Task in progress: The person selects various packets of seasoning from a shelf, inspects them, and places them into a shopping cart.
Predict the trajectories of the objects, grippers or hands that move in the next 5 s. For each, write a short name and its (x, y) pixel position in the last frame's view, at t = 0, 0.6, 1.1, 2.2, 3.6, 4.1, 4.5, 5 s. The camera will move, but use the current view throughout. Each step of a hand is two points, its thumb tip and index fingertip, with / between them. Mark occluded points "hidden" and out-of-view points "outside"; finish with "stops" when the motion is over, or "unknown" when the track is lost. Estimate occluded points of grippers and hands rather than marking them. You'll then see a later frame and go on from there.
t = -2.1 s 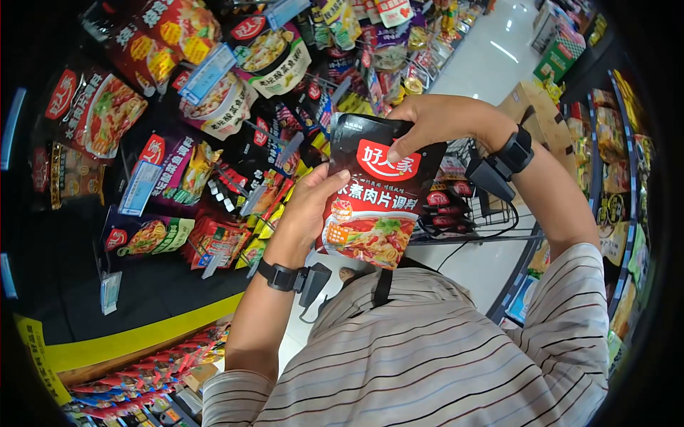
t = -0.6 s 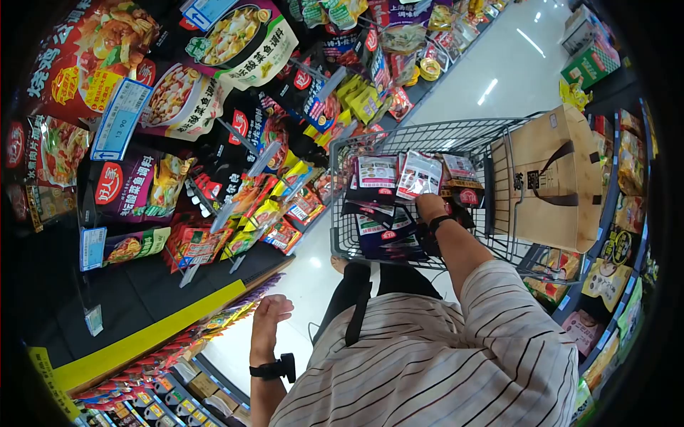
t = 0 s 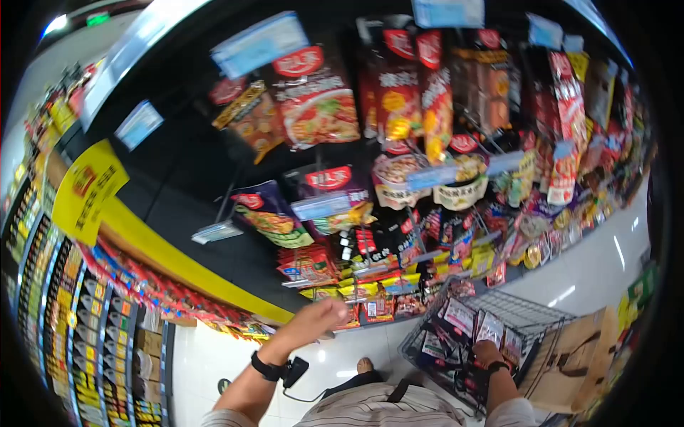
red and black boiled pork seasoning packet: (313, 99) (313, 99) (314, 96) (313, 100) (306, 127) (308, 122) (304, 124) (303, 131)
left hand: (342, 313)/(345, 315) (271, 77)/(266, 73) (282, 80)/(265, 81) (276, 77)/(276, 79) (256, 102)/(267, 96) (253, 102)/(267, 92) (253, 102)/(265, 92) (253, 113)/(264, 102)
right hand: (474, 350)/(475, 353) (455, 325)/(455, 321) (460, 341)/(458, 340) (437, 342)/(437, 341) (348, 133)/(382, 96) (314, 87)/(345, 67) (316, 76)/(313, 61) (321, 87)/(311, 69)

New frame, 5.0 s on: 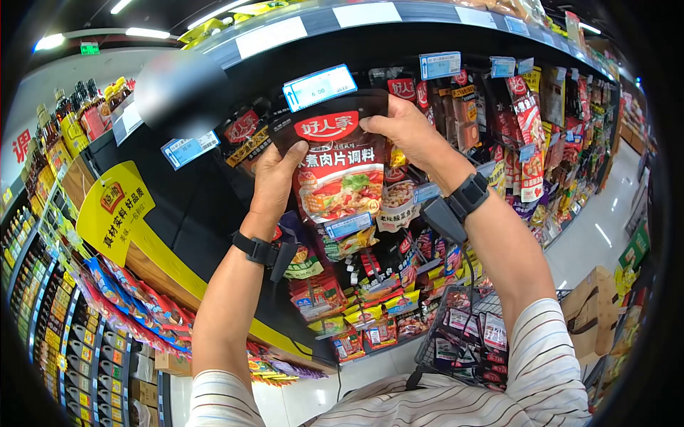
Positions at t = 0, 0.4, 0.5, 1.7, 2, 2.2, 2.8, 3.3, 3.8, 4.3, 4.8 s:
red and black boiled pork seasoning packet: (337, 160) (362, 166) (374, 167) (512, 324) (516, 331) (515, 341) (513, 333) hidden hidden hidden hidden
hot pot base packet with orange band: (247, 144) (247, 144) (247, 144) (247, 144) (247, 144) (247, 144) (247, 144) (247, 144) (267, 152) (265, 153) (267, 157)
left hand: (303, 143)/(308, 135) (328, 145)/(329, 137) (335, 143)/(336, 137) (446, 320)/(445, 312) (396, 349)/(394, 349) (387, 359)/(384, 360) (390, 352)/(388, 350) (308, 172)/(308, 175) (239, 144)/(234, 151) (220, 147)/(223, 148) (223, 146)/(217, 141)
right hand: (364, 124)/(355, 110) (411, 136)/(411, 130) (434, 138)/(430, 123) (527, 314)/(526, 315) (510, 351)/(510, 351) (496, 366)/(500, 364) (494, 368)/(504, 361) (483, 328)/(483, 326) (453, 282)/(446, 277) (375, 212)/(367, 210) (326, 146)/(328, 139)

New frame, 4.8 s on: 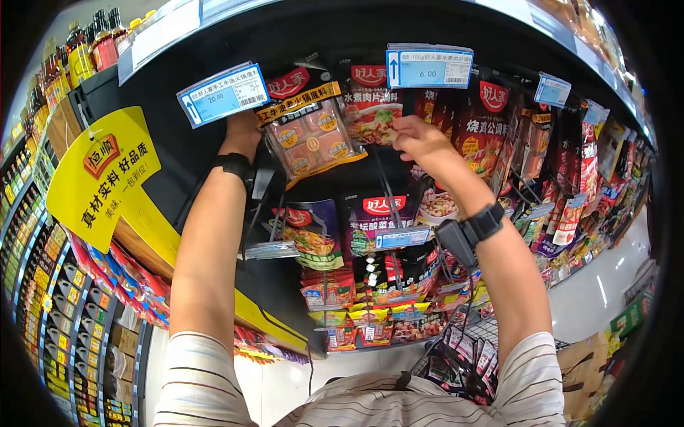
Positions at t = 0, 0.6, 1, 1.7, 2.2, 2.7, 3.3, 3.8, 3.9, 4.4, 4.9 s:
hot pot base packet with orange band: (306, 126) (307, 126) (284, 130) stops
bunch of red chicken seasoning packets: (484, 133) (484, 133) (484, 133) (484, 133) (484, 133) (490, 141) (484, 138) (485, 140) (486, 140) (498, 148) (512, 152)
left hand: (259, 104)/(252, 97) (243, 95)/(245, 92) (232, 90)/(233, 88) (284, 132)/(277, 131) (524, 157)/(465, 128) (483, 120)/(450, 126) (480, 122)/(448, 113) (473, 126)/(460, 125) (471, 123)/(462, 123) (488, 124)/(484, 126) (494, 129)/(497, 137)
right hand: (394, 135)/(394, 127) (369, 161)/(368, 148) (394, 183)/(389, 171) (525, 203)/(514, 195) (536, 159)/(534, 146) (521, 133)/(524, 127) (512, 127)/(508, 127) (511, 123)/(505, 126) (515, 122)/(508, 125) (525, 121)/(518, 120) (540, 119)/(538, 121)

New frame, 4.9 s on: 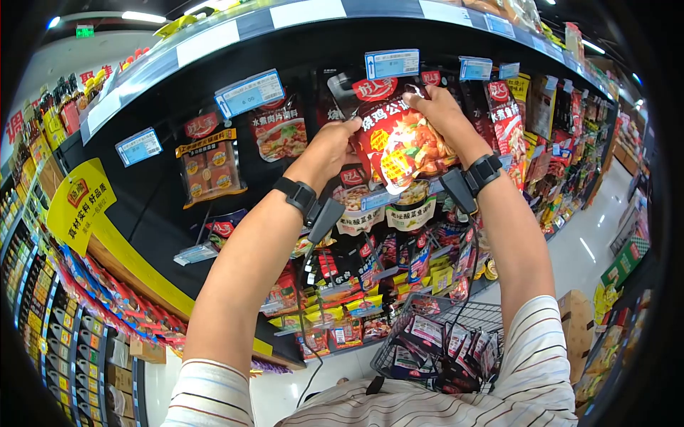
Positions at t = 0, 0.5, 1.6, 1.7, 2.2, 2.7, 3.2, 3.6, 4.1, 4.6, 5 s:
bunch of red chicken seasoning packets: (398, 133) (409, 136) (470, 185) (491, 194) (498, 321) (454, 343) (434, 326) (432, 332) stops
left hand: (359, 118)/(367, 124) (370, 123)/(379, 127) (434, 167)/(427, 161) (457, 175)/(455, 166) (487, 305)/(484, 302) (442, 325)/(445, 315) (341, 355)/(340, 351) (328, 366)/(328, 364) (349, 287)/(352, 277) (311, 100)/(306, 96) (313, 96)/(313, 100)
right hand: (408, 94)/(414, 97) (418, 98)/(419, 100) (502, 197)/(504, 182) (521, 211)/(524, 197) (542, 313)/(543, 304) (471, 336)/(470, 333) (431, 343)/(429, 343) (421, 356)/(422, 356) (427, 346)/(433, 345) (468, 289)/(464, 287) (464, 233)/(456, 229)

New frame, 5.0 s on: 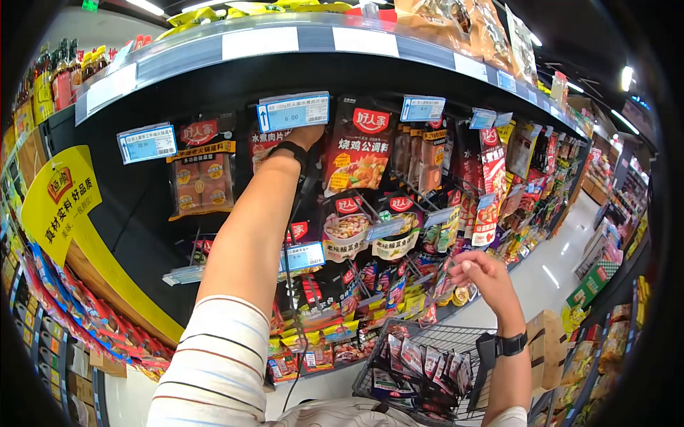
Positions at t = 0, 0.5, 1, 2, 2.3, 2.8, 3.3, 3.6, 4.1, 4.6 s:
bunch of red chicken seasoning packets: (360, 147) (360, 147) (360, 147) (360, 147) (360, 147) (357, 153) (361, 158) (368, 158) (379, 165) (382, 164)
left hand: (322, 121)/(319, 125) (325, 124)/(323, 123) (326, 124)/(325, 122) (325, 123)/(330, 119) (340, 107)/(345, 116) (357, 128)/(349, 126) (362, 126)/(363, 124) (372, 129)/(369, 124) (382, 137)/(378, 125) (386, 137)/(379, 125)
right hand: (466, 263)/(457, 260) (442, 234)/(433, 234) (419, 186)/(413, 190) (394, 157)/(400, 153) (385, 149)/(394, 149) (376, 144)/(380, 145) (387, 125)/(399, 128) (401, 124)/(393, 122) (423, 129)/(416, 123) (430, 129)/(422, 122)

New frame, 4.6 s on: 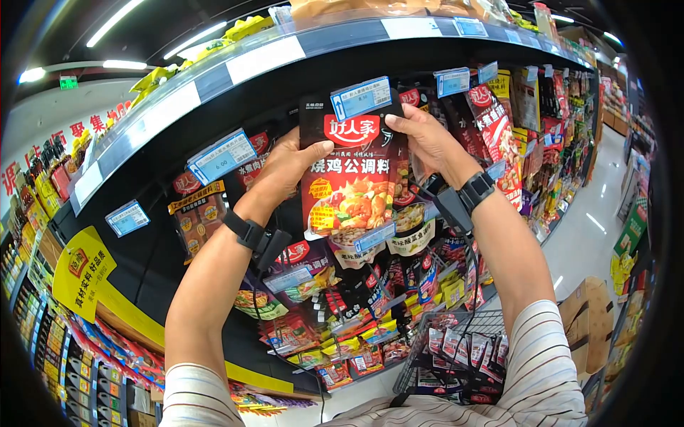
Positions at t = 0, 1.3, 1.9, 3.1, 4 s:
bunch of red chicken seasoning packets: (349, 169) (357, 174) (369, 177) (445, 291) (473, 372)
left hand: (334, 143)/(330, 131) (340, 145)/(338, 134) (350, 177)/(345, 151) (409, 277)/(409, 265) (461, 359)/(464, 346)
right hand: (388, 115)/(380, 110) (403, 122)/(390, 113) (413, 133)/(402, 123) (522, 228)/(503, 204) (497, 359)/(494, 356)

